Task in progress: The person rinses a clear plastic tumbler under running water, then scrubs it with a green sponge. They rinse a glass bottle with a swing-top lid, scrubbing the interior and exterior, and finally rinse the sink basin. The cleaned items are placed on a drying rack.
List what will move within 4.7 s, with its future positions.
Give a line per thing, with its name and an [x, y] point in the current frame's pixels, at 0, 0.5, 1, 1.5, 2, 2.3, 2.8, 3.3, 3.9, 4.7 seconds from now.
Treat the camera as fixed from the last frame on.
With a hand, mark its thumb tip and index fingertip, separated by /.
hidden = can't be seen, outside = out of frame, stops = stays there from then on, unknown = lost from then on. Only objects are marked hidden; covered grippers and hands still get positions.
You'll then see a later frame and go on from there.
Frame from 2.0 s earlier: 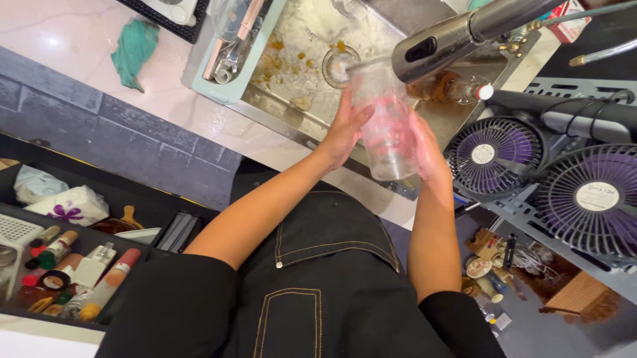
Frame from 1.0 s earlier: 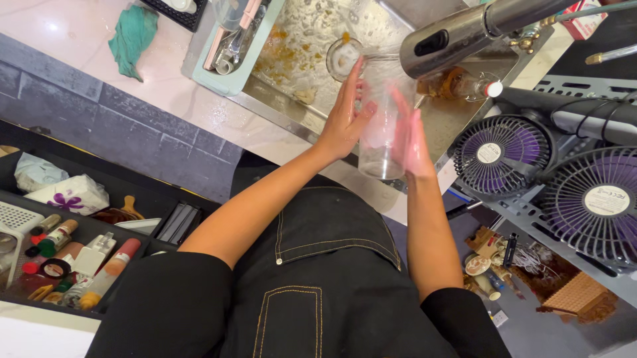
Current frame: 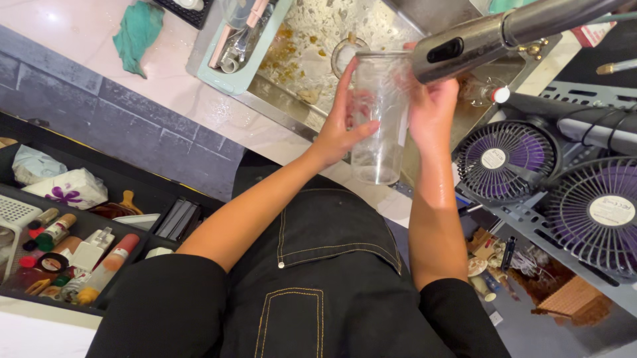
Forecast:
clear plastic tumbler: [380, 117] [381, 120] [381, 115] [368, 93] [343, 92] [336, 61] [326, 51] [327, 56] [337, 66] [329, 58]
left hand: [379, 129]/[352, 67] [385, 126]/[362, 77] [394, 136]/[350, 77] [371, 133]/[369, 55] [348, 130]/[352, 48] [328, 100]/[350, 25] [306, 56]/[372, 36] [335, 69]/[383, 52] [308, 113]/[331, 25] [277, 65]/[345, 53]
right hand: [405, 66]/[406, 49] [418, 83]/[421, 72] [416, 85]/[420, 70] [408, 73]/[403, 77] [396, 62]/[383, 73] [388, 43]/[371, 55] [392, 72]/[394, 67] [400, 56]/[389, 57] [400, 65]/[403, 55] [410, 37]/[385, 59]

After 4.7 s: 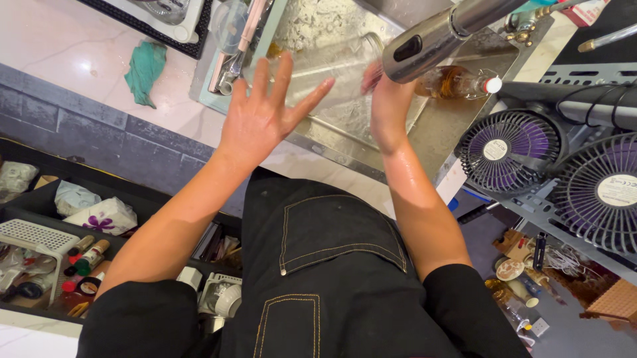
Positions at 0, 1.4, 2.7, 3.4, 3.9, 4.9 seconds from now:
clear plastic tumbler: [320, 78] [401, 76] [355, 71] [389, 55] [366, 64] [360, 28]
left hand: [274, 91]/[333, 72] [370, 105]/[379, 51] [354, 112]/[346, 43] [412, 88]/[389, 11] [370, 109]/[374, 27] [385, 71]/[378, 3]
right hand: [394, 47]/[374, 70] [446, 72]/[427, 89] [408, 90]/[404, 77] [402, 121]/[391, 119] [391, 120]/[382, 121] [385, 127]/[377, 127]

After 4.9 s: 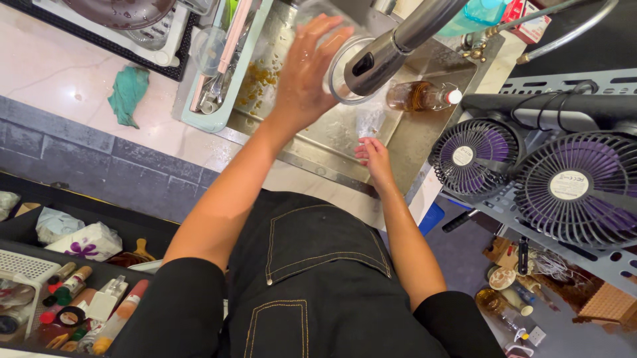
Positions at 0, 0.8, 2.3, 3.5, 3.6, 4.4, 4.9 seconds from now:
clear plastic tumbler: [333, 50] [388, 143] [349, 77] [324, 68] [321, 72] [325, 76] [328, 86]
left hand: [359, 88]/[347, 28] [365, 126]/[368, 135] [366, 100]/[342, 41] [334, 95]/[335, 55] [333, 94]/[334, 56] [331, 108]/[324, 55] [288, 48]/[311, 48]
right hand: [367, 140]/[360, 141] [443, 142]/[422, 136] [373, 130]/[378, 107] [308, 73]/[302, 57] [313, 86]/[297, 62] [311, 77]/[305, 62] [294, 83]/[299, 80]

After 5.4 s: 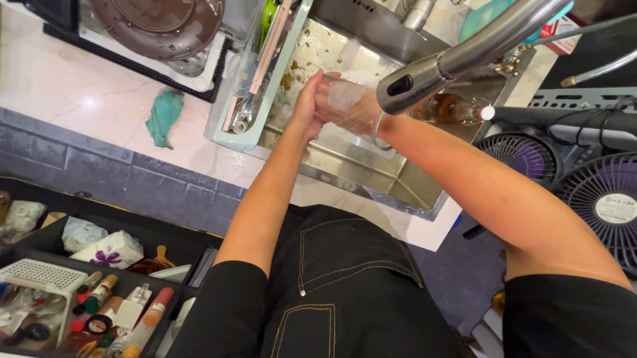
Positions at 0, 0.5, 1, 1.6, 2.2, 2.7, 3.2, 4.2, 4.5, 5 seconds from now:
clear plastic tumbler: [353, 107] [352, 106] [345, 117] [332, 103] [370, 124] [372, 145] [361, 127] [390, 185] [388, 208] [384, 207]
left hand: [321, 74]/[341, 77] [314, 77]/[335, 68] [317, 80]/[327, 75] [295, 98]/[307, 100] [373, 120]/[365, 94] [392, 125]/[390, 102] [386, 145]/[393, 120] [325, 198]/[331, 172] [298, 187]/[309, 170] [279, 263]/[317, 224]
right hand: [331, 114]/[324, 106] [328, 108]/[324, 104] [314, 114]/[309, 111] [359, 87]/[357, 89] [383, 91]/[369, 91] [427, 106]/[415, 95] [481, 50]/[436, 44] [372, 205]/[425, 175] [361, 226]/[432, 193] [361, 230]/[438, 200]

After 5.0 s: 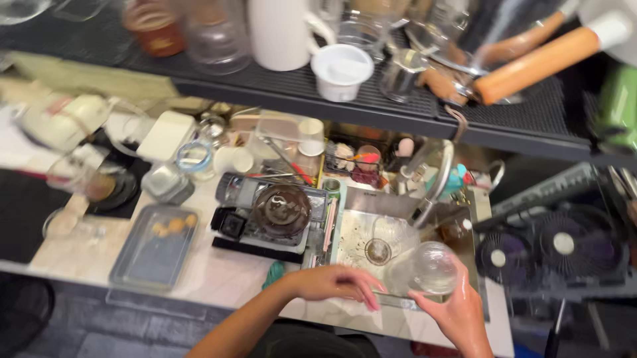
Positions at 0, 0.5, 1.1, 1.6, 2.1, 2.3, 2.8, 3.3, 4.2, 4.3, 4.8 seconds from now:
clear plastic tumbler: [421, 271] [401, 216] outside outside [307, 90] [321, 139] [344, 214] [298, 158] [267, 161] stops
left hand: [369, 311]/[384, 285] [307, 247]/[317, 213] [189, 50]/outside [162, 87]/[150, 34] [302, 268]/[308, 253] [310, 294]/[321, 281] [263, 267]/[269, 246] [224, 264]/[237, 245] [220, 239]/[237, 220] [222, 241]/[238, 221] [265, 267]/[272, 244]
right hand: [414, 293]/[449, 254] [390, 247]/[423, 180] outside outside [323, 197]/[318, 150] [346, 217]/[343, 182] [348, 235]/[361, 184] [293, 174]/[313, 140] [313, 205]/[317, 192] [341, 226]/[345, 218] [342, 235]/[342, 239]

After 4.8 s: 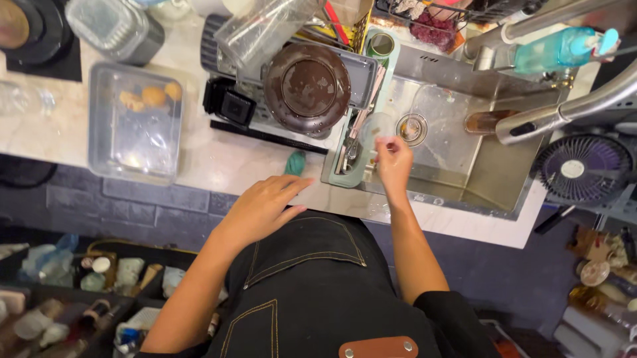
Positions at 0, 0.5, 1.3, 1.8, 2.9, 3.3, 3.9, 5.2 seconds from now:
teal cleaning cloth: [295, 164] [295, 164] [295, 164] [316, 159] [321, 158] stops
steel pull-out faucet spray head: [529, 125] [529, 125] [529, 125] [529, 125] [576, 108] [495, 137] [461, 160] [431, 112]
round clear plastic lid: [376, 134] [351, 15] [381, 52] hidden hidden hidden hidden hidden
soggy beige scrap: [393, 158] [393, 158] [393, 158] [407, 160] [425, 135] [425, 135] [425, 135] hidden
left hand: [304, 211]/[308, 181] [310, 213]/[311, 184] [367, 218]/[370, 195] [326, 171]/[319, 165] [335, 167]/[327, 162] stops
right hand: [379, 138]/[378, 143] [380, 7]/[364, 21] [511, 95]/[516, 78] [408, 167]/[405, 144] [588, 105]/[611, 90] [478, 144]/[500, 122] [449, 169]/[468, 147] [417, 116]/[441, 103]

